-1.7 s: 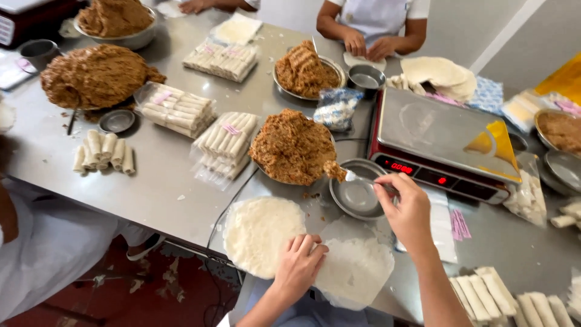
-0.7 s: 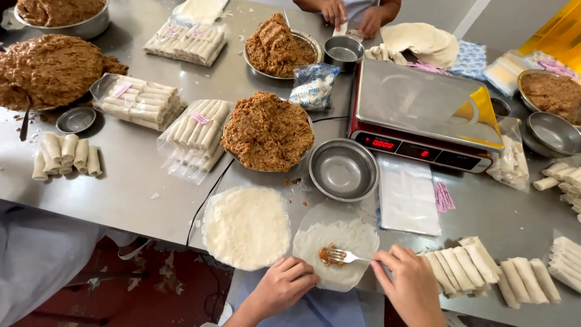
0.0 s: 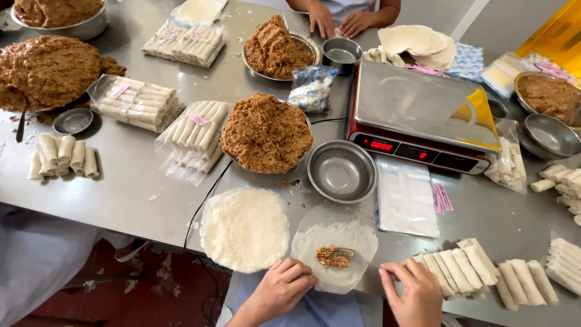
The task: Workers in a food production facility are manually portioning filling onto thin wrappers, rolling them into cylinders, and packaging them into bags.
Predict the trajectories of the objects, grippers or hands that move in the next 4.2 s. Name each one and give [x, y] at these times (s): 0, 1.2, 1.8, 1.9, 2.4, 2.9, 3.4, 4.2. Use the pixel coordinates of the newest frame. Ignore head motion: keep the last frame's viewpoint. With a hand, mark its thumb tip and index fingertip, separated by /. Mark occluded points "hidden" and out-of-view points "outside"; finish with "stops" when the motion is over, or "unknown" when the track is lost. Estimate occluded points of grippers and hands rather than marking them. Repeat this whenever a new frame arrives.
metal fork: [356, 258] [348, 263] [355, 270] [354, 271] [347, 260] [354, 246] [347, 257] hidden
left hand: [314, 282]/[315, 280] [312, 280]/[314, 279] [312, 279]/[314, 278] [312, 278]/[314, 279] [313, 278]/[314, 278] [313, 279]/[314, 279] [314, 282]/[314, 280] [317, 269]/[313, 271]
right hand: [382, 269]/[383, 270] [368, 272]/[366, 271] [382, 277]/[382, 277] [377, 278]/[377, 277] [368, 272]/[368, 272] [374, 262]/[375, 257] [368, 263]/[366, 253] [304, 143]/[302, 152]

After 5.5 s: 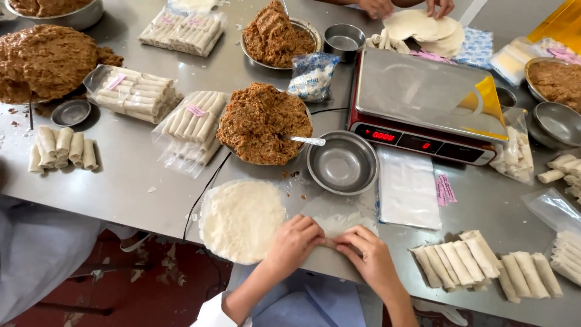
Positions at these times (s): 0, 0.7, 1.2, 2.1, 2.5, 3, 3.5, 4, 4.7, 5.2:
thin spring roll wrapper: [331, 238] [333, 237] [333, 237] [342, 239] [339, 235] [335, 233] [335, 224] [336, 224] [333, 220] [337, 217]
left hand: [325, 236]/[319, 238] [321, 263]/[316, 226] [316, 250]/[320, 230] [326, 246]/[332, 236] [336, 258]/[335, 237] [319, 240]/[325, 237] [326, 222]/[332, 213] [323, 231]/[330, 226] [325, 212]/[324, 213] [324, 217]/[326, 217]
right hand: [337, 245]/[333, 243] [327, 266]/[349, 230] [328, 263]/[347, 232] [357, 252]/[351, 238] [348, 247]/[345, 238] [335, 246]/[334, 236] [333, 233]/[338, 224] [335, 236]/[336, 222] [340, 223]/[337, 222] [341, 224]/[343, 216]

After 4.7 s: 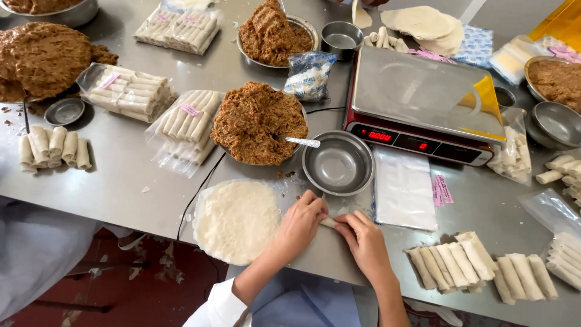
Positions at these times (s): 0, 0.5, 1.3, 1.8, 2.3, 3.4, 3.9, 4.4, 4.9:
thin spring roll wrapper: [330, 222] [334, 219] [337, 210] [337, 220] [335, 223] [334, 259] [333, 248] [335, 249] [332, 255]
left hand: [322, 213]/[321, 215] [322, 218]/[323, 218] [323, 211]/[327, 213] [328, 221]/[330, 220] [326, 227]/[334, 207] [333, 259]/[348, 248] [336, 249]/[340, 245] [338, 252]/[335, 245] [334, 252]/[337, 267]
right hand: [337, 224]/[333, 224] [338, 225]/[340, 218] [341, 212]/[343, 205] [340, 218]/[340, 217] [334, 227]/[339, 222] [337, 264]/[327, 263] [334, 258]/[328, 250] [337, 260]/[342, 250] [346, 260]/[344, 245]

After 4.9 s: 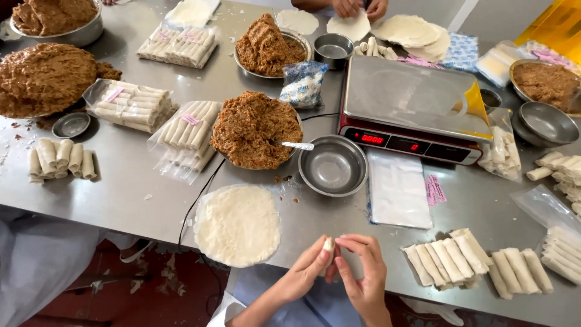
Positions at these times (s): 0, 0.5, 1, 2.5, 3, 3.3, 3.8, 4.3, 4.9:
left hand: [328, 248]/[332, 264] [325, 250]/[330, 265] [328, 254]/[332, 268] [321, 273]/[323, 269] [313, 281]/[318, 280] [306, 278]/[310, 278] [309, 282]/[314, 280] [324, 294]/[329, 292] [406, 263]/[402, 222]
right hand: [340, 256]/[338, 243] [331, 258]/[333, 250] [331, 262]/[335, 260] [369, 305]/outside [400, 231]/[398, 206] [391, 216]/[403, 197] [383, 229]/[388, 231] [377, 238]/[393, 238] [436, 231]/[425, 222]

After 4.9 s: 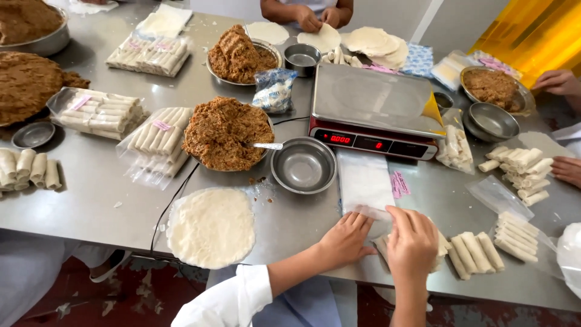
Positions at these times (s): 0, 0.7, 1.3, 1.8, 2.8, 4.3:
clear plastic bag: [366, 187] [337, 265] [285, 246] [282, 264] [278, 242] [278, 242]
left hand: [378, 253]/[372, 215] [289, 236]/[325, 244] [246, 240]/[234, 241] [283, 255]/[277, 255] [303, 255]/[297, 232] [300, 249]/[305, 242]
right hand: [400, 218]/[389, 210] [416, 252]/[406, 238] [335, 243]/[356, 217] [290, 248]/[284, 241] [315, 240]/[321, 224] [316, 243]/[319, 245]

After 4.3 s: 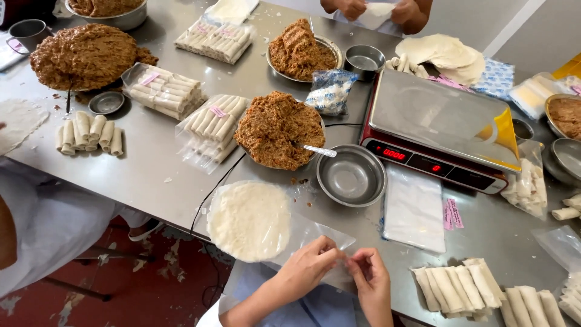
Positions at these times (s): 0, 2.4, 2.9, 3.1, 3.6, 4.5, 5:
clear plastic bag: [309, 248] [295, 225] [294, 234] [296, 232] [316, 242] [323, 250] [323, 250]
white spring roll: hidden hidden hidden hidden hidden [424, 300] [399, 291]
left hand: [333, 263]/[339, 257] [353, 304]/[353, 294] [348, 313]/[346, 277] [331, 312]/[356, 264] [340, 279]/[353, 251] [421, 296]/[423, 274] [398, 276]/[406, 273]
right hand: [350, 260]/[353, 262] outside/[290, 304] [308, 272]/[294, 231] [293, 265]/[283, 246] [355, 280]/[344, 265] [421, 308]/[435, 308] outside

